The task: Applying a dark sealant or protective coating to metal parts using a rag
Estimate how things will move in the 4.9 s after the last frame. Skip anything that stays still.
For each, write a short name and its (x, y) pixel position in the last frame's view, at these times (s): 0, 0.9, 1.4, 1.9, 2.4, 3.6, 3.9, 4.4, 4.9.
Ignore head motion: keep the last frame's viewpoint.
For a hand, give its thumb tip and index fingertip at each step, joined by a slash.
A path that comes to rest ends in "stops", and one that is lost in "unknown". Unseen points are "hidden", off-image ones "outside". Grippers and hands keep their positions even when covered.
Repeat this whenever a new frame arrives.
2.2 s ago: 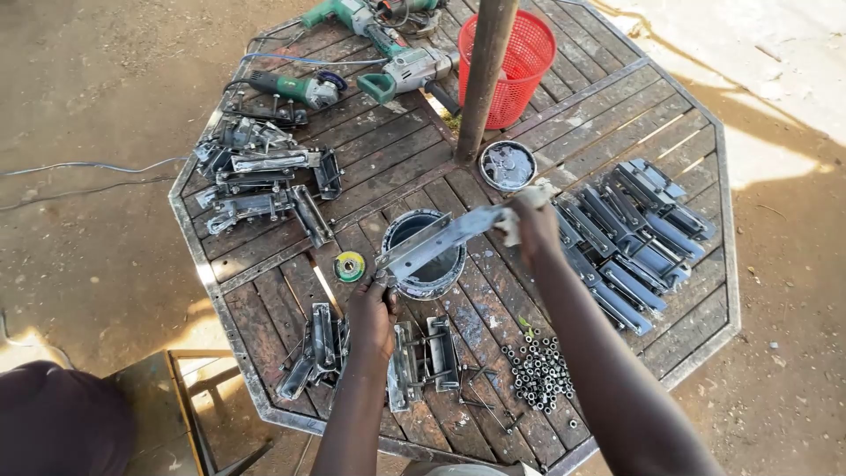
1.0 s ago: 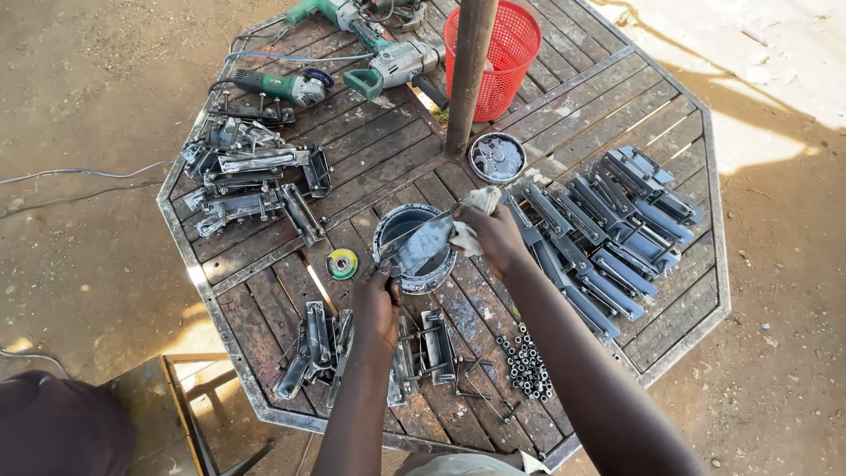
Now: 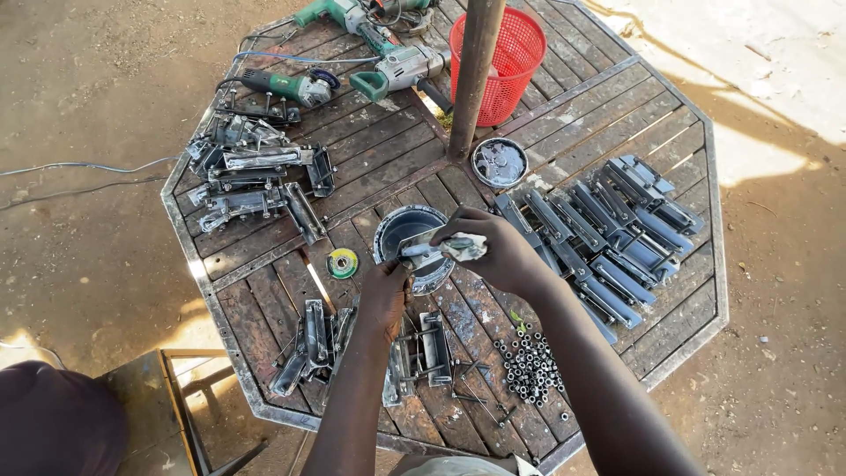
grey metal angle bracket: (420, 251) (421, 240) (433, 247) (433, 231) (428, 237) (453, 233) (451, 231) (443, 227) (454, 233)
paintbrush: (434, 250) (449, 232) (438, 228) (477, 227) (498, 205) (529, 191) (473, 216) (539, 194) (478, 224)
stained white rag: (464, 246) (500, 237) (489, 228) (528, 216) (547, 201) (578, 187) (530, 204) (595, 193) (525, 195)
left hand: (408, 265)/(415, 270) (398, 268)/(394, 274) (408, 266)/(401, 272) (404, 262)/(394, 271) (403, 264)/(394, 272) (419, 264)/(411, 271) (422, 256)/(415, 260) (407, 255)/(403, 259) (422, 249)/(428, 248)
right hand: (442, 255)/(432, 242) (465, 238)/(474, 221) (447, 229)/(456, 214) (495, 206)/(504, 215) (518, 189)/(526, 192) (547, 177)/(550, 181) (494, 200)/(499, 198) (571, 176)/(571, 187) (498, 193)/(500, 205)

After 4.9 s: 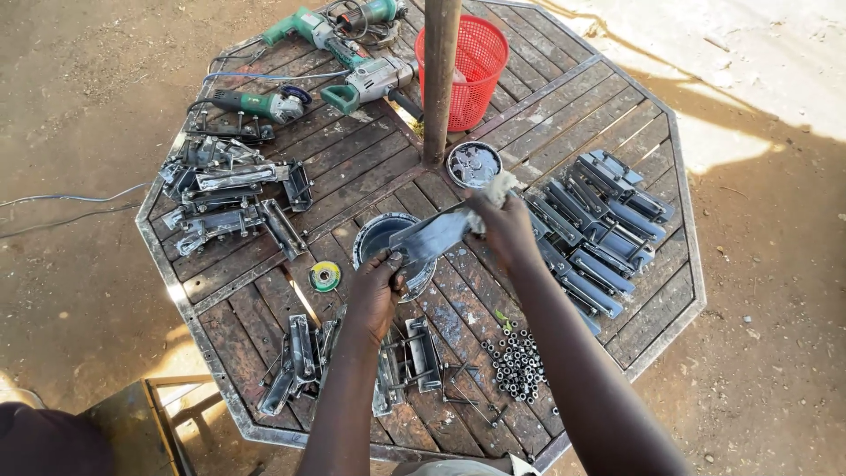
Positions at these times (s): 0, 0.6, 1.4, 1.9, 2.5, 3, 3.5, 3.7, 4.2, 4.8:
grey metal angle bracket: (428, 238) (422, 231) (429, 224) (426, 224) (419, 214) (438, 229) (444, 228) (434, 233) (427, 241) (376, 267)
paintbrush: (451, 227) (495, 220) (457, 234) (464, 275) (507, 246) (507, 214) (481, 227) (516, 216) (528, 228) (524, 355)
stained white rag: (493, 196) (542, 220) (488, 282) (491, 306) (546, 260) (555, 202) (526, 216) (567, 213) (572, 227) (562, 358)
left hand: (397, 256)/(403, 255) (391, 258)/(397, 257) (404, 258)/(400, 266) (401, 256)/(393, 266) (392, 248)/(386, 258) (402, 256)/(408, 260) (407, 255)/(415, 260) (398, 258)/(406, 261) (393, 258)/(400, 264) (371, 313)/(370, 319)
right hand: (467, 195)/(470, 208) (515, 214)/(512, 211) (472, 269)/(466, 250) (480, 295)/(469, 285) (528, 250)/(531, 250) (533, 199)/(536, 200) (500, 216)/(504, 218) (545, 202)/(545, 206) (551, 221)/(559, 223) (556, 345)/(551, 358)

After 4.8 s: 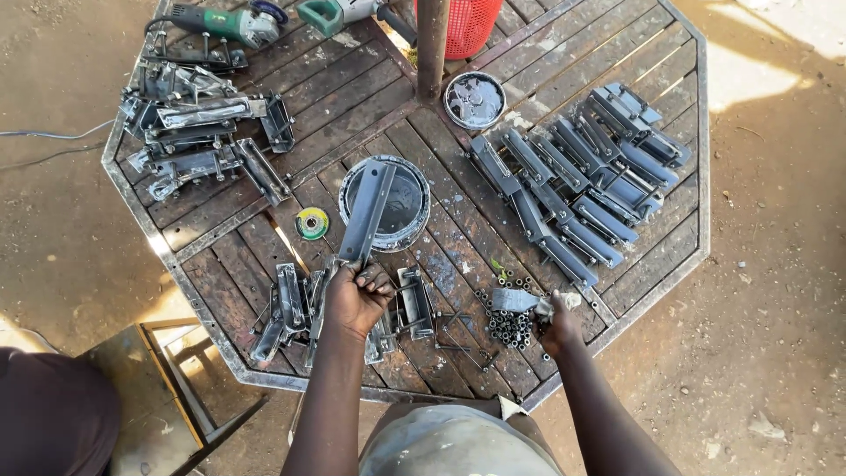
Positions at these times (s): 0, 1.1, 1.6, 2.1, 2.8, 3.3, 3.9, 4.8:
grey metal angle bracket: (368, 213) (358, 218) (359, 219) (355, 219) (373, 219) (376, 210) (397, 208) (417, 202)
paintbrush: (521, 301) (431, 175) (426, 181) (417, 181) stops
stained white rag: (559, 304) (458, 196) (435, 201) (459, 216) stops
metal bar with two long bolts: (449, 331) (449, 331) (449, 331) (449, 331) (449, 320) (476, 317) (488, 248) (489, 244)
left hand: (363, 261)/(362, 268) (352, 268)/(355, 268) (353, 267)/(359, 264) (349, 267)/(350, 270) (373, 270)/(374, 274) (393, 269)/(381, 280) (413, 269)/(411, 271) (425, 264)/(426, 270)
right hand: (554, 292)/(548, 304) (449, 188)/(458, 191) (444, 203)/(445, 199) (485, 190)/(475, 196) (436, 344)/(446, 349) (471, 332)/(473, 333) (508, 241)/(499, 244) (506, 227)/(493, 232)

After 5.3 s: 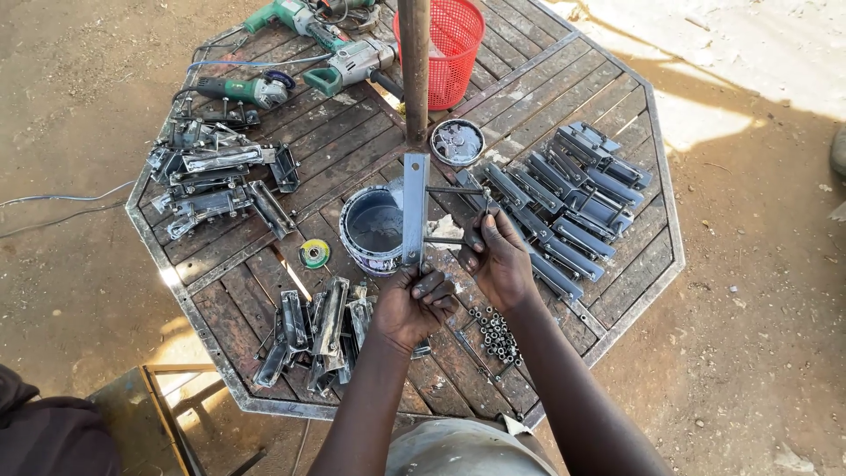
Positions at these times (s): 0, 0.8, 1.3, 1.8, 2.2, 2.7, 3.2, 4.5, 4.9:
grey metal angle bracket: (414, 210) (424, 210) (446, 221) (447, 258) (440, 260) (444, 269) (434, 279) (366, 277) (353, 279)
metal bar with two long bolts: (465, 216) (469, 211) (449, 219) (446, 248) (445, 265) (454, 275) (445, 290) (358, 285) (344, 284)
left hand: (420, 268)/(425, 269) (431, 264)/(435, 270) (432, 267)/(433, 277) (429, 276)/(437, 281) (418, 261)/(418, 275) (388, 270)/(389, 286) (450, 282)/(459, 303) (370, 280)/(357, 299) (358, 286)/(347, 303)
right hand: (490, 217)/(480, 223) (480, 222)/(471, 208) (475, 225)/(471, 218) (452, 246)/(434, 229) (463, 269)/(464, 260) (462, 268)/(459, 279) (452, 288)/(446, 299) (463, 311)/(463, 312) (433, 227)/(448, 227)

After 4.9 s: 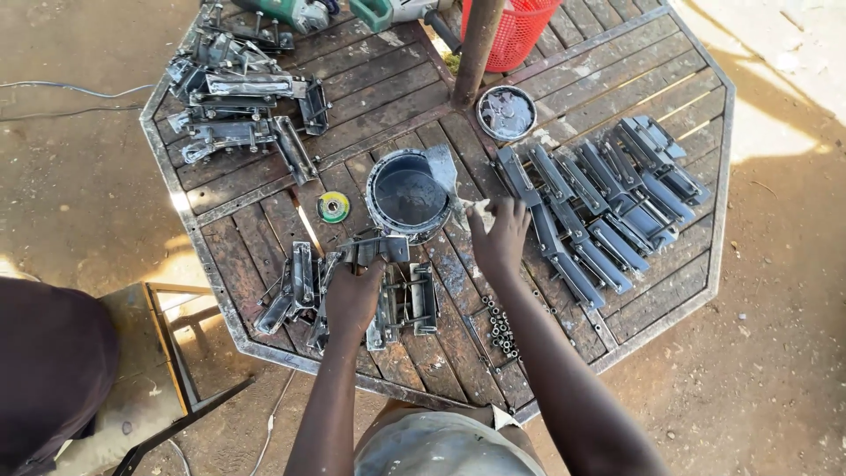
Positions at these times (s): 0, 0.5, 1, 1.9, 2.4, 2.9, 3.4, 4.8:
grey metal angle bracket: (374, 250) (362, 253) (357, 246) (357, 242) (368, 224) (375, 212) (376, 205) (404, 223)
paintbrush: (447, 177) (445, 166) (415, 176) (417, 177) (450, 212) (470, 234) (464, 225) (495, 209)
stained white rag: (475, 214) (469, 191) (431, 143) (426, 143) (488, 201) (512, 228) (509, 226) (546, 217)
metal bar with two long bolts: (369, 262) (357, 264) (346, 261) (347, 256) (357, 238) (364, 229) (365, 222) (389, 236)
left hand: (379, 260)/(363, 273) (369, 259)/(347, 272) (363, 264)/(332, 267) (367, 261)/(331, 265) (385, 249)/(342, 246) (401, 239)/(349, 236) (396, 231)/(348, 227) (420, 257)/(375, 240)
right hand: (471, 210)/(486, 214) (461, 195)/(470, 186) (431, 164)/(445, 143) (421, 163)/(439, 157) (494, 195)/(491, 197) (513, 224)/(514, 225) (510, 219)/(508, 221) (541, 213)/(536, 209)

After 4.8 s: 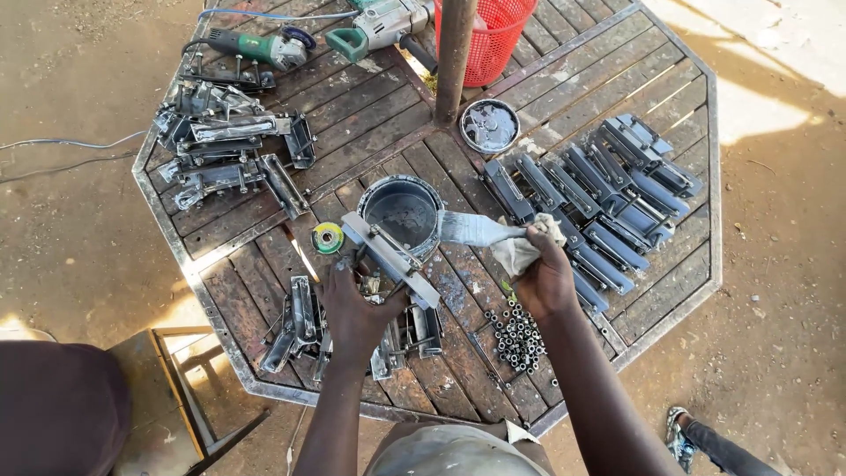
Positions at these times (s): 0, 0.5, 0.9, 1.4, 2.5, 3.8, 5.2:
grey metal angle bracket: (390, 258) (398, 263) (397, 259) (409, 304) (444, 266) (455, 274) (389, 307)
paintbrush: (481, 231) (462, 249) (466, 252) (476, 286) (498, 269) (507, 294) (430, 203)
stained white rag: (526, 245) (508, 249) (509, 252) (524, 294) (549, 274) (564, 299) (438, 242)
left hand: (409, 291)/(363, 278) (411, 297)/(371, 280) (417, 288)/(371, 275) (407, 301)/(369, 308) (426, 258)/(406, 241) (452, 272)/(410, 247) (384, 301)/(386, 340)
right hand: (528, 232)/(522, 228) (503, 234)/(501, 231) (506, 239)/(507, 235) (506, 299)/(508, 291) (525, 280)/(534, 270) (539, 295)/(548, 286) (443, 238)/(453, 227)

